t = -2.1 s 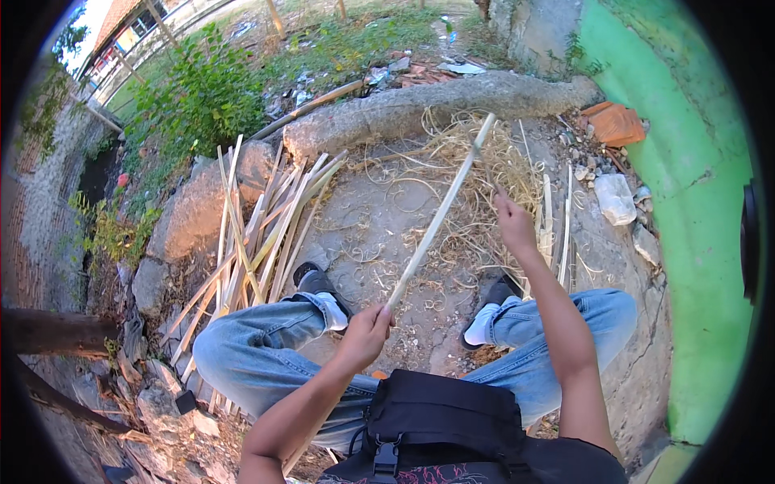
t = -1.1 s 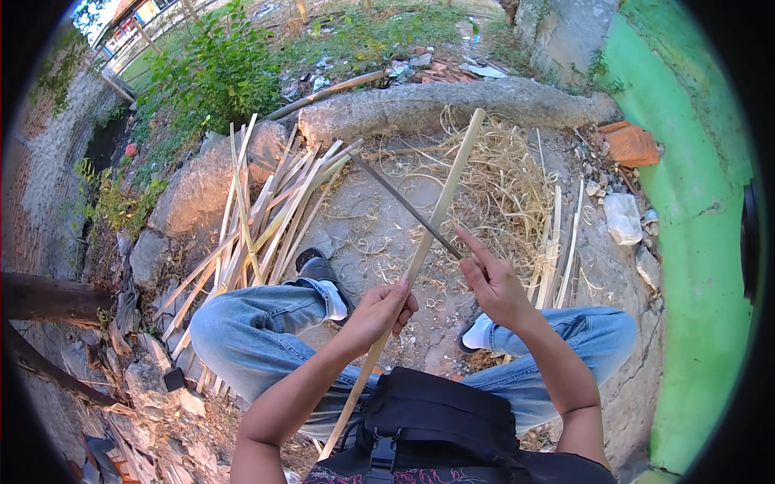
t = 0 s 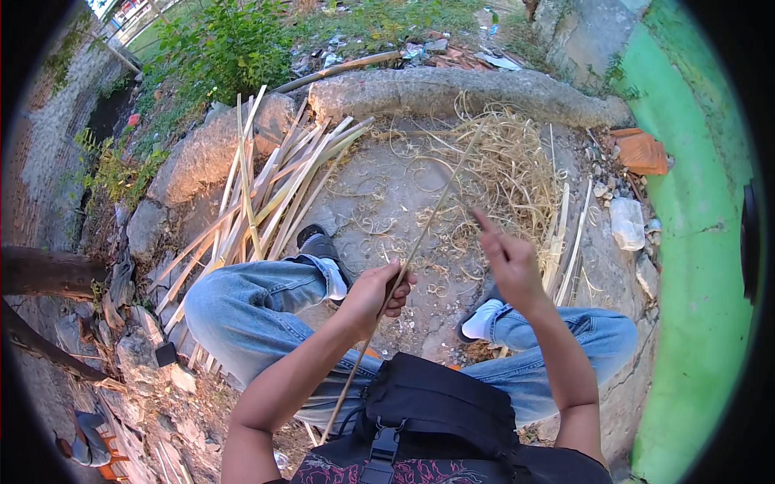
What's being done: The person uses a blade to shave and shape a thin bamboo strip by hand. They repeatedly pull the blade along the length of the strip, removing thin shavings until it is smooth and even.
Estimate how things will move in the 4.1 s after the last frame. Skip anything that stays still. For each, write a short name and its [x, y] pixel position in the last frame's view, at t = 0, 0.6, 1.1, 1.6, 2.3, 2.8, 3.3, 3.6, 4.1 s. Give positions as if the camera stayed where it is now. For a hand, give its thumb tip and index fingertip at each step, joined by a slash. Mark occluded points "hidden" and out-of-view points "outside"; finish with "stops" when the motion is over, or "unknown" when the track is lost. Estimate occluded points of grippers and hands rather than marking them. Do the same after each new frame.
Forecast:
machete with a wooden handle: [460, 197] [454, 171] [417, 207] [508, 178] [426, 210] [404, 222] [463, 178] [519, 153] [426, 205]
left hand: [395, 254]/[411, 278] [400, 272]/[395, 302] [405, 265]/[402, 287] [410, 286]/[408, 290] [410, 291]/[405, 290] [398, 267]/[404, 284] [399, 281]/[395, 301] [401, 267]/[397, 286] [397, 266]/[398, 288]
right hand: [482, 236]/[477, 214] [484, 217]/[481, 203] [460, 264]/[457, 234] [520, 204]/[519, 192] [466, 251]/[461, 232] [457, 270]/[451, 245] [486, 218]/[485, 208] [530, 197]/[526, 189] [470, 244]/[462, 221]

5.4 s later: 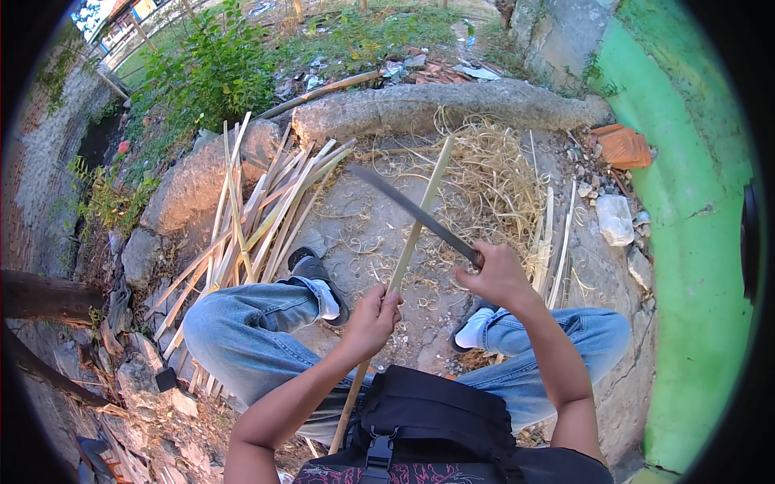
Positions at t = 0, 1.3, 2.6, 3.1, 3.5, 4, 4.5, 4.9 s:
machete with a wooden handle: [421, 217] [394, 244] [382, 269] [511, 165] [405, 236] [386, 272] [526, 153] [506, 175]
long thin bamboo strip: [394, 287] [401, 280] [402, 279] [397, 279] [390, 273] [397, 281] [400, 295] [423, 323]
left hand: [395, 288]/[399, 302] [393, 267]/[397, 305] [405, 287]/[408, 298] [392, 278]/[402, 297] [388, 273]/[397, 302] [390, 278]/[387, 314] [389, 272]/[403, 308] [433, 292]/[441, 315]
right hand: [459, 267]/[476, 263] [457, 273]/[466, 274] [450, 290]/[457, 286] [509, 212]/[515, 228] [466, 271]/[476, 271] [457, 277]/[456, 269] [513, 203]/[525, 221] [477, 227]/[468, 237]

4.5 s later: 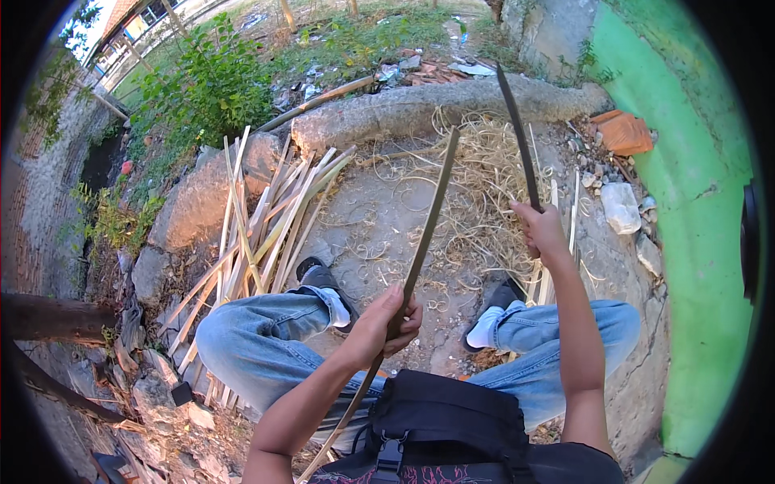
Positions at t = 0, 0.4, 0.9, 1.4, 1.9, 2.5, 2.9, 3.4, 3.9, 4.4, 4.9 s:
machete with a wooden handle: [522, 148] [502, 172] [578, 167] [393, 262] [377, 281] [528, 163] [445, 208] [375, 286] [542, 191] [518, 194] [535, 197]
long thin bamboo strip: [404, 300] [429, 326] [460, 307] [408, 278] [410, 276] [408, 277] [409, 271] [411, 283] [416, 278] [442, 292] [451, 293]
left hand: [392, 278]/[408, 312] [437, 295]/[447, 317] [439, 338]/[432, 358] [398, 285]/[400, 309] [403, 288]/[402, 314] [407, 288]/[406, 311] [400, 289]/[414, 305] [401, 294]/[397, 322] [406, 296]/[423, 311] [425, 307]/[440, 314] [433, 325]/[432, 334]
right hand: [513, 199]/[526, 216] [477, 227]/[469, 237] [553, 184]/[539, 198] [455, 291]/[469, 290] [444, 301]/[450, 297] [517, 202]/[520, 219] [470, 249]/[481, 263] [442, 294]/[445, 289] [525, 197]/[515, 210] [488, 216]/[493, 232] [500, 219]/[501, 235]

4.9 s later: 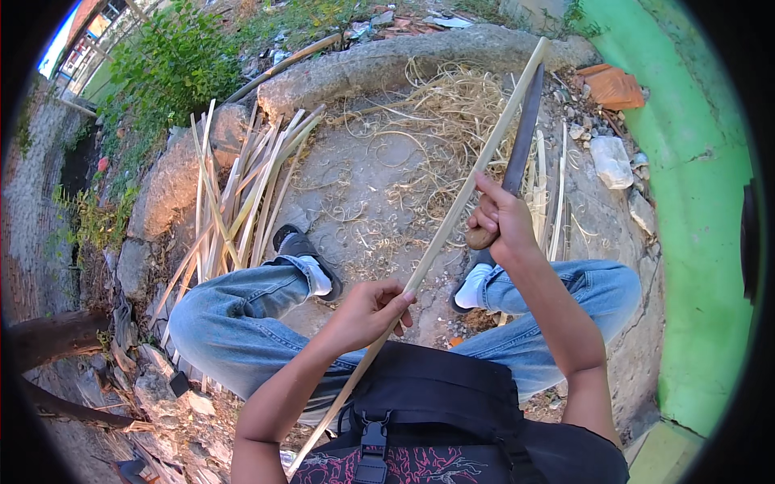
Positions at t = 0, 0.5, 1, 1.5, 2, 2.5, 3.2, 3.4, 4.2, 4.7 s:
machete with a wooden handle: [521, 148] [471, 173] [537, 139] [530, 134] [512, 132] [490, 128] [340, 239] [351, 223] [410, 144] [358, 196]
long thin bamboo strip: [430, 257] [424, 239] [426, 248] [430, 249] [418, 257] [415, 261] [390, 248] [382, 249] [368, 250] [369, 258]
left hand: [413, 293]/[413, 302] [407, 281]/[409, 281] [407, 289]/[401, 293] [416, 298]/[405, 301] [413, 277]/[423, 258] [414, 276]/[422, 260] [391, 263]/[395, 279] [382, 260]/[382, 271] [365, 247]/[382, 270] [368, 253]/[376, 274]
right hand: [482, 172]/[484, 190] [436, 227]/[444, 239] [491, 175]/[481, 175] [480, 177]/[475, 180] [461, 189]/[458, 191] [447, 195]/[455, 195] [421, 257]/[384, 237] [432, 234]/[392, 213] [453, 205]/[445, 171] [423, 232]/[406, 211]

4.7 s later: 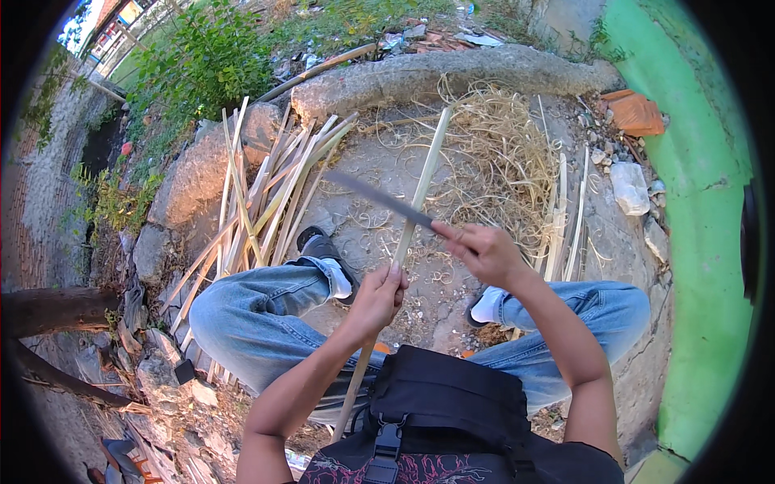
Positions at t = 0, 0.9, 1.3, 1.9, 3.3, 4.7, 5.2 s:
machete with a wooden handle: [391, 203] [372, 244] [382, 219] [495, 140] [395, 197] [497, 201] [497, 204]
long thin bamboo strip: [397, 264] [402, 257] [400, 261] [406, 260] [403, 267] [403, 260] [427, 296]
left hand: [396, 259]/[403, 280] [402, 261]/[410, 273] [399, 266]/[408, 274] [401, 265]/[413, 279] [398, 255]/[410, 267] [415, 235]/[414, 240] [457, 248]/[451, 245]
right hand: [450, 244]/[436, 222] [439, 282]/[420, 259] [443, 260]/[427, 237] [510, 180]/[506, 165] [456, 251]/[443, 219] [493, 215]/[494, 214] [483, 223]/[486, 213]

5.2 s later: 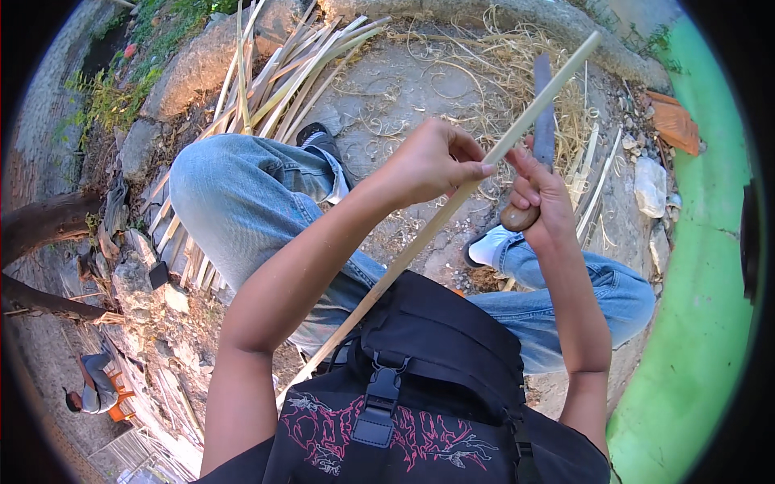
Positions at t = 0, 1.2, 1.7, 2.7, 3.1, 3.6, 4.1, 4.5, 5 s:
machete with a wooden handle: [542, 136] [740, 221] [637, 293] [531, 304] [526, 295] [545, 317] [541, 311] [584, 337] [659, 360]
long thin bamboo strip: [442, 215] [164, 97] [151, 95] hidden hidden hidden hidden hidden hidden
thin greenish bamboo strip: hidden hidden hidden [580, 253] [580, 253] [580, 253] [580, 256] [591, 294] [651, 305]
left hand: [491, 168]/[481, 164] [190, 107]/[211, 72] [156, 101]/[144, 88] [211, 93]/[225, 108] [209, 89]/[225, 106] [209, 87]/[224, 104] [192, 100]/[208, 114] stops
right hand: [524, 149]/[526, 143] [697, 216]/[699, 211] [611, 308]/[600, 321] [505, 324]/[510, 326] [499, 314]/[503, 322] [519, 324]/[520, 332] [512, 327]/[519, 334] [544, 353]/[548, 361] [607, 354]/[616, 363]

